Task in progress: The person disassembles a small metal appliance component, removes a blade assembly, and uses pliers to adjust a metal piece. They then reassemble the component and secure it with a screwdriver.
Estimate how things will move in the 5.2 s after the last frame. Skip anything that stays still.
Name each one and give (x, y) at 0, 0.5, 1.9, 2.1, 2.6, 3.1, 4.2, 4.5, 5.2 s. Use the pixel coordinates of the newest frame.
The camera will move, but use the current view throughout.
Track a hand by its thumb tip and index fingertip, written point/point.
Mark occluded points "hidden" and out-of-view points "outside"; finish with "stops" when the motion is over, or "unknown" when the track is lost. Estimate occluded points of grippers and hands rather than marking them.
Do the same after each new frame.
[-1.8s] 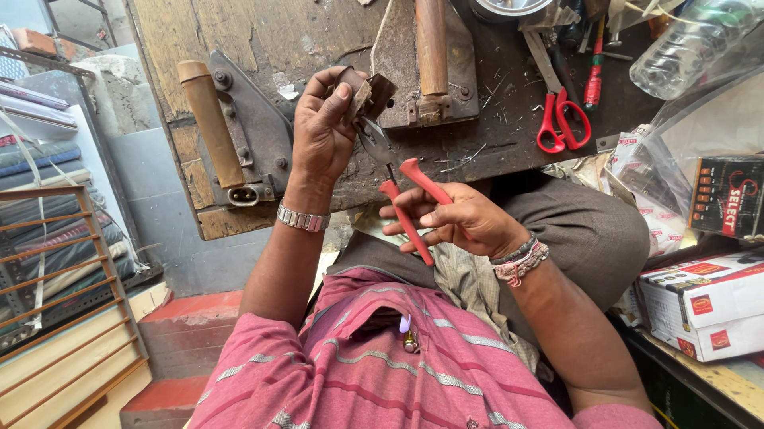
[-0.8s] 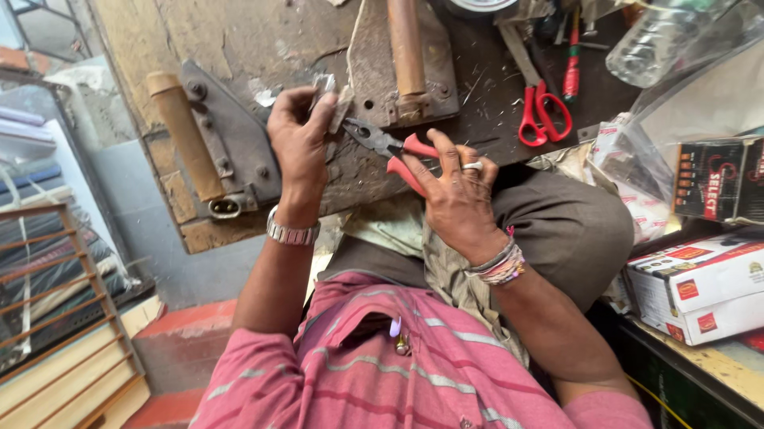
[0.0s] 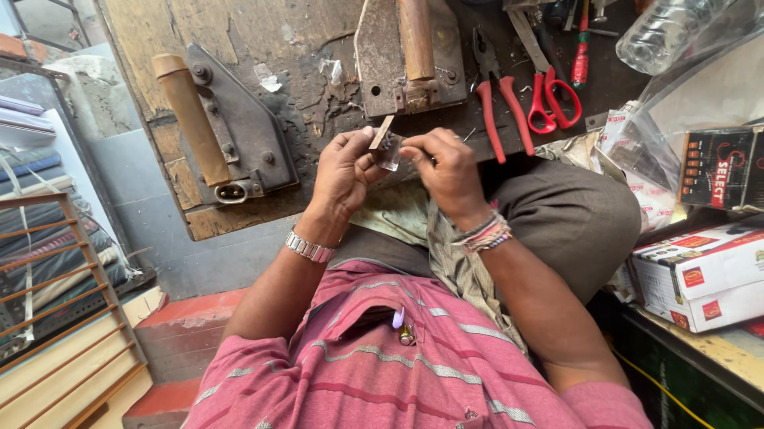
small metal socket connector: (386, 143) (394, 147) (397, 134) (395, 140) (393, 137) (396, 134) (396, 131) (397, 131) (368, 124)
left hand: (364, 129)/(367, 132) (374, 132)/(376, 136) (374, 127)/(376, 127) (370, 127)/(372, 127) (374, 130)/(370, 130) (381, 127)/(377, 127) (379, 128)/(373, 119) (381, 131)/(374, 120) (342, 117)/(349, 118)
right hand: (405, 150)/(411, 143) (407, 152)/(405, 140) (408, 147)/(408, 136) (415, 137)/(416, 132) (398, 151)/(404, 143) (401, 149)/(406, 142) (411, 142)/(413, 136) (410, 140)/(406, 143) (429, 144)/(435, 143)

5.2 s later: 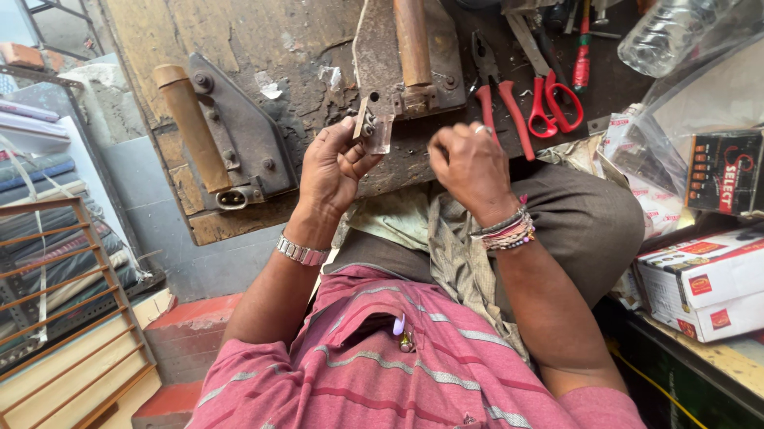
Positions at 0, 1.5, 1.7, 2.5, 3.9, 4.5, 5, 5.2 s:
small metal socket connector: (370, 127) (387, 141) (390, 142) (304, 103) (400, 148) (405, 166) (345, 151) (361, 136)
left hand: (344, 121)/(351, 121) (373, 135)/(369, 136) (375, 137)/(369, 136) (283, 105)/(277, 95) (393, 157)/(377, 122) (395, 167)/(385, 134) (356, 148)/(363, 130) (370, 139)/(375, 121)
right hand: (431, 147)/(437, 146) (400, 151)/(404, 144) (396, 152)/(398, 146) (427, 137)/(434, 145) (411, 157)/(410, 155) (414, 182)/(427, 167) (458, 130)/(440, 100) (457, 112)/(446, 83)

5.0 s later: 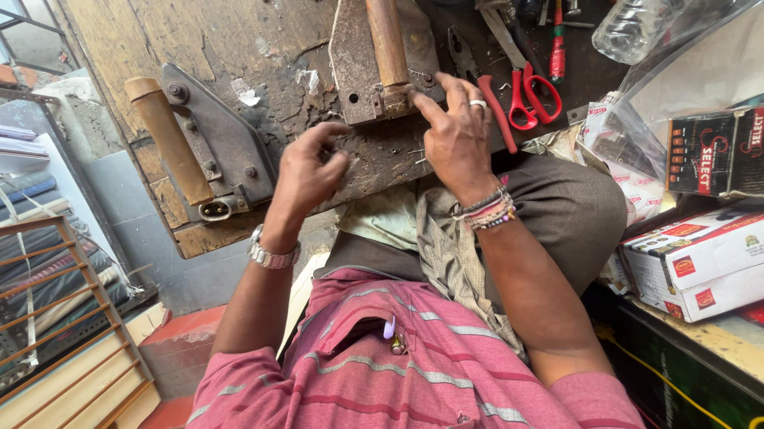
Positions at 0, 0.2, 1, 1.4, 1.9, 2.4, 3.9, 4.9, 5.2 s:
small metal socket connector: (327, 153) (342, 138) hidden hidden hidden hidden hidden hidden hidden
rusty iron with wooden handle: (386, 57) (386, 57) (389, 69) (377, 70) (386, 68) (360, 104) (389, 143) stops
left hand: (337, 149)/(343, 131) (351, 139)/(355, 122) (409, 68)/(362, 50) (340, 81)/(324, 72) (343, 74)/(334, 67) (321, 89)/(329, 65) (359, 117)/(391, 58) (357, 119)/(380, 70) (351, 112)/(385, 63)
right hand: (439, 125)/(419, 97) (436, 108)/(423, 79) (448, 6)/(454, 3) (427, 56)/(433, 29) (423, 66)/(422, 37) (409, 119)/(410, 121) (415, 101)/(421, 78) (412, 106)/(416, 81) (412, 108)/(417, 80)

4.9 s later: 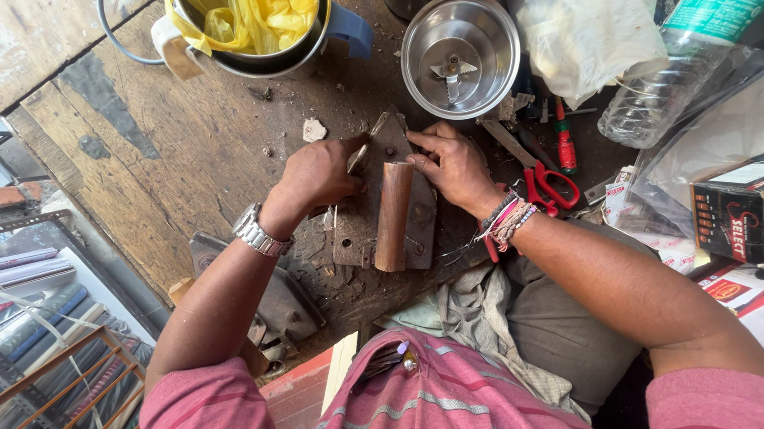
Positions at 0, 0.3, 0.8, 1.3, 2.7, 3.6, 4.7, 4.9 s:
left hand: (357, 185)/(369, 131) (349, 180)/(373, 124) (353, 179)/(374, 123) (351, 176)/(370, 126) (346, 167)/(377, 115) (352, 160)/(348, 133) (357, 162)/(368, 109) (353, 162)/(361, 111)
right hand: (409, 162)/(408, 134) (409, 163)/(409, 134) (407, 160)/(405, 132) (410, 159)/(406, 129) (408, 157)/(403, 124) (412, 152)/(417, 133) (399, 172)/(399, 107) (393, 173)/(396, 114)

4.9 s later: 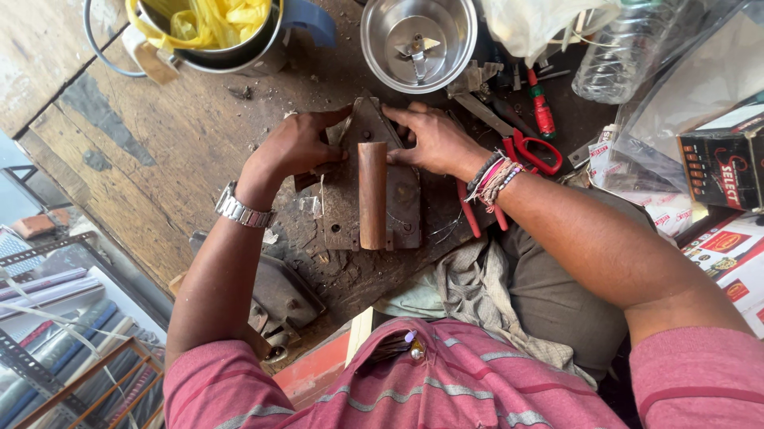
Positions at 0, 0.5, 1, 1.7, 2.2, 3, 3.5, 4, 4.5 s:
small metal socket connector: (307, 180) hidden hidden (281, 195) stops
rusty iron with wooden handle: (371, 182) (365, 182) (368, 180) (354, 176) (354, 172) (352, 191) (359, 195) stops
left hand: (344, 155)/(348, 105) (301, 160)/(283, 157) (342, 128)/(324, 146) (321, 112)/(308, 57) (318, 86)/(315, 44) (312, 57)/(313, 63) (322, 71)/(313, 53) (318, 82)/(320, 68) (318, 130)/(337, 111)
right hand: (384, 162)/(382, 103) (395, 148)/(410, 142) (401, 161)/(414, 144) (379, 170)/(379, 133) (354, 197)/(367, 163) (361, 252)/(363, 193) (385, 265)/(392, 205) (377, 186)/(367, 153) (378, 187)/(365, 152)

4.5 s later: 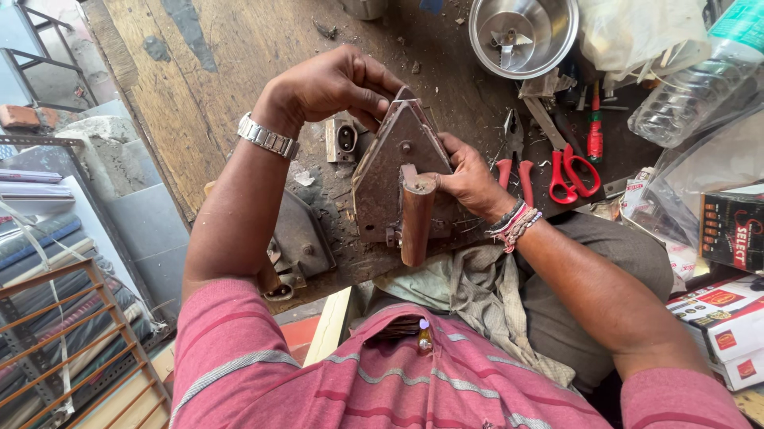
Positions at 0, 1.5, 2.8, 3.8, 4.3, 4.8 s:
rusty iron with wooden handle: (403, 176) (403, 179) (411, 170) (414, 159) (412, 157) (411, 138)
left hand: (384, 103)/(405, 92) (380, 112)/(395, 97) (404, 105)/(397, 64) (386, 97)/(376, 99) (386, 113)/(376, 64) unknown
right hand: (418, 175)/(413, 140) (414, 181)/(408, 147) (433, 148)/(448, 110) (445, 175)/(440, 137) (450, 220)/(438, 161) (466, 198)/(455, 134)

